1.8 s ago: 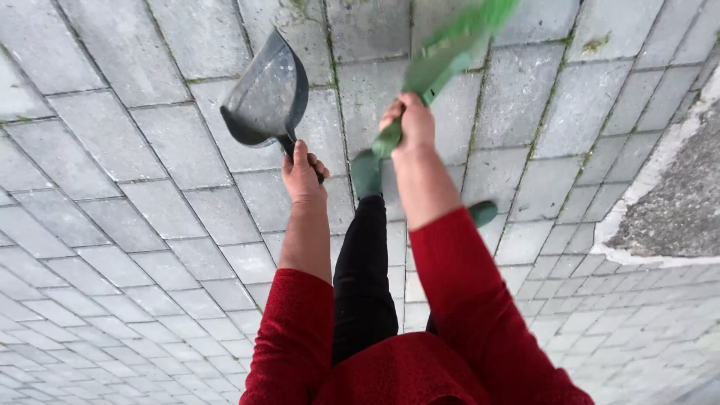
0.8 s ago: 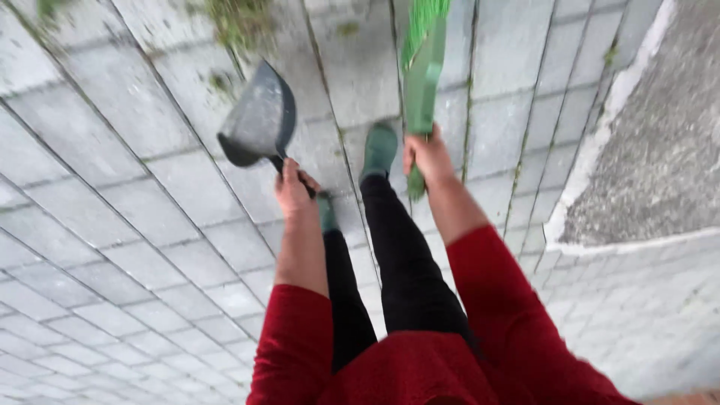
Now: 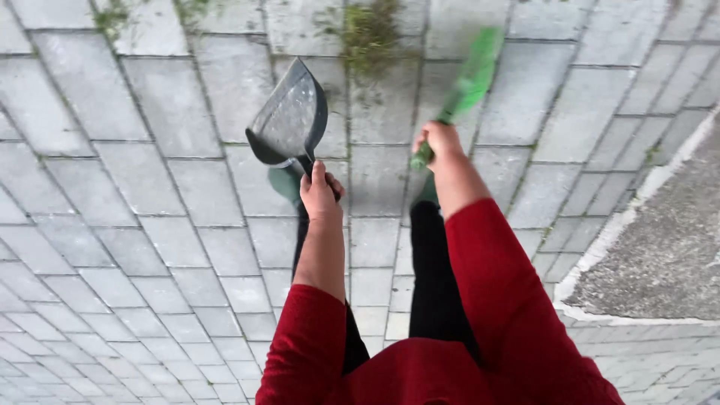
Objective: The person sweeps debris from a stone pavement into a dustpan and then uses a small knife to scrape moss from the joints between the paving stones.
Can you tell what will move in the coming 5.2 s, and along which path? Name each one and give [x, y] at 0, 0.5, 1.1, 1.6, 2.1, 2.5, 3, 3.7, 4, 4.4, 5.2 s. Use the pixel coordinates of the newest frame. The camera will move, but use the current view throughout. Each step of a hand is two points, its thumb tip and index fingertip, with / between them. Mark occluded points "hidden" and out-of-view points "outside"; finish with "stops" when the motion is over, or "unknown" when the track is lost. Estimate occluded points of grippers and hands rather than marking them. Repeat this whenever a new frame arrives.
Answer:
dark grey plastic dustpan: [289, 119] [188, 121] [168, 131] [131, 133] [92, 132] [40, 128] outside outside outside outside outside
green hand broom: [467, 84] [350, 97] [334, 146] [174, 25] [96, 36] [140, 5] [63, 38] outside outside outside outside
left hand: [318, 163]/[322, 176] [230, 166]/[239, 178] [211, 169]/[220, 181] [174, 170]/[183, 180] [139, 166]/[151, 179] [97, 159]/[111, 172] [44, 112]/[61, 126] outside outside outside [72, 20]/[74, 34]
right hand: [416, 132]/[416, 133] [325, 140]/[327, 149] [314, 158]/[317, 166] [172, 8]/[170, 21] [126, 85]/[131, 95] [176, 23]/[179, 8] [108, 61]/[118, 51] outside outside outside outside

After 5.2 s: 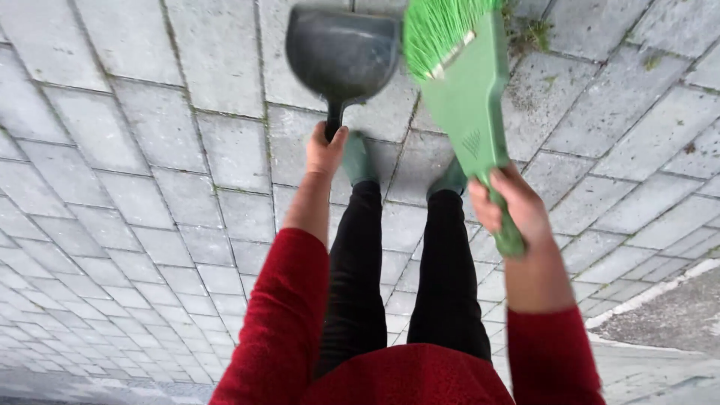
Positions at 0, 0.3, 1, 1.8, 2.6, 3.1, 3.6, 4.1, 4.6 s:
dark grey plastic dustpan: [342, 56] [368, 71] [376, 76] [372, 82] outside [154, 57] outside outside hidden
green hand broom: [467, 90] [548, 111] [444, 113] [423, 87] [456, 136] [240, 170] outside hidden hidden
pile of moss and weeds: [520, 32] [520, 32] [429, 55] [379, 62] outside [163, 74] outside outside hidden
left hand: [343, 127]/[334, 133] [328, 126]/[321, 117] [335, 109]/[328, 104] [332, 113]/[326, 108] [378, 118]/[367, 104] [246, 163]/[241, 152] outside/[11, 120] outside unknown
right hand: [490, 170]/[482, 169] [541, 187]/[544, 171] [450, 174]/[423, 189] [434, 142]/[437, 134] [487, 280]/[524, 233] [364, 322]/[380, 253] [34, 282]/[11, 185] unknown

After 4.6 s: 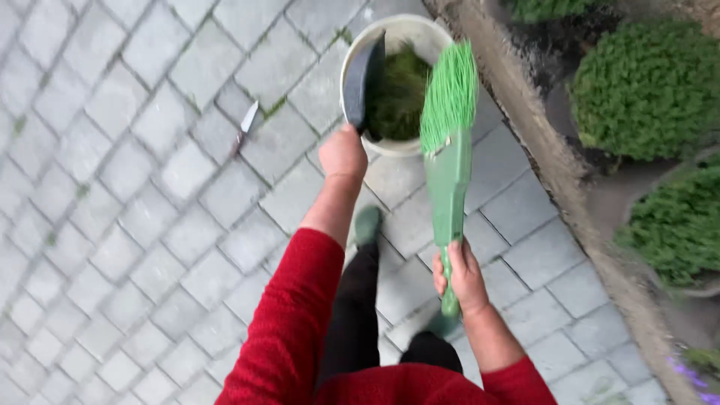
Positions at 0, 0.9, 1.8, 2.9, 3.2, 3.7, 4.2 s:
dark grey plastic dustpan: [363, 81] [367, 60] [523, 286] outside outside outside outside
green hand broom: [448, 146] [419, 102] [567, 363] outside outside outside outside
left hand: [357, 138]/[351, 141] [345, 126]/[334, 120] [488, 296]/[476, 283] outside outside outside outside
right hand: [453, 242]/[445, 232] [416, 199]/[416, 190] [514, 402]/[514, 391] outside outside outside outside

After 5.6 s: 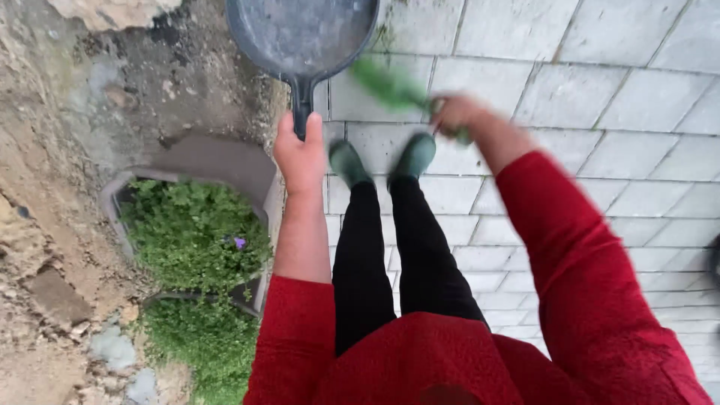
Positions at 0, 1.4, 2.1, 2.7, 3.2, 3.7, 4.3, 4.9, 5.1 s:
dark grey plastic dustpan: [302, 28] outside outside outside outside outside outside outside outside
green hand broom: [399, 90] outside outside outside outside outside outside outside outside
left hand: [316, 116]/[303, 120] [299, 22]/[299, 35] outside outside outside outside outside outside outside
right hand: [436, 132]/[436, 126] outside outside outside outside outside outside outside outside

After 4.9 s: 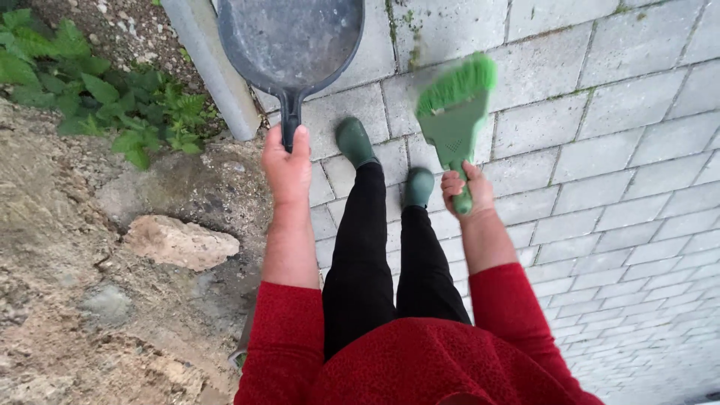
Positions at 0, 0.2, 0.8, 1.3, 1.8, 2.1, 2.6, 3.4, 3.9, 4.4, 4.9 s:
dark grey plastic dustpan: [291, 39] [292, 33] [240, 15] outside outside outside outside outside outside outside hidden
green hand broom: [456, 115] [437, 115] [404, 15] outside outside outside outside outside outside outside hidden
left hand: [296, 127]/[293, 126] [297, 126]/[290, 125] [265, 118]/[257, 116] [261, 108]/[252, 109] [331, 70]/[322, 78] [394, 12]/[375, 19] outside outside outside outside outside
right hand: [464, 161]/[459, 173] [440, 129]/[439, 134] [401, 37]/[397, 41] [440, 29]/[435, 41] outside outside outside outside outside outside unknown

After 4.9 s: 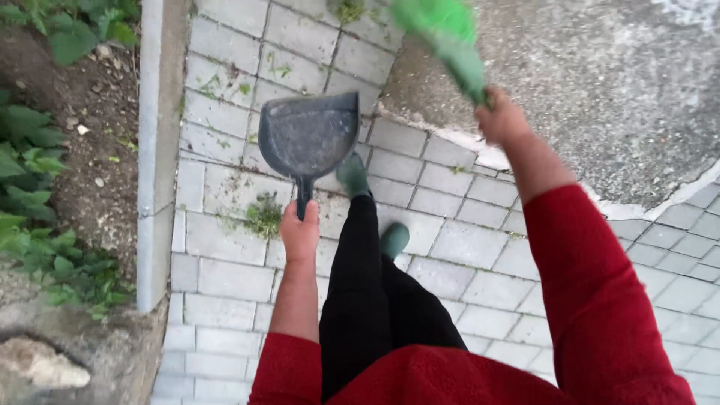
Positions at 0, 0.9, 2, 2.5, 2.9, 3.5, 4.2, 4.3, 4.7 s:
dark grey plastic dustpan: [308, 137] [281, 20] outside outside outside outside outside outside outside
green hand broom: [452, 47] outside outside outside outside outside outside outside outside
left hand: [311, 198]/[307, 202] [311, 77]/[317, 89] outside outside outside outside outside outside outside
right hand: [472, 110]/[479, 87] [389, 1]/outside outside outside outside outside outside outside outside

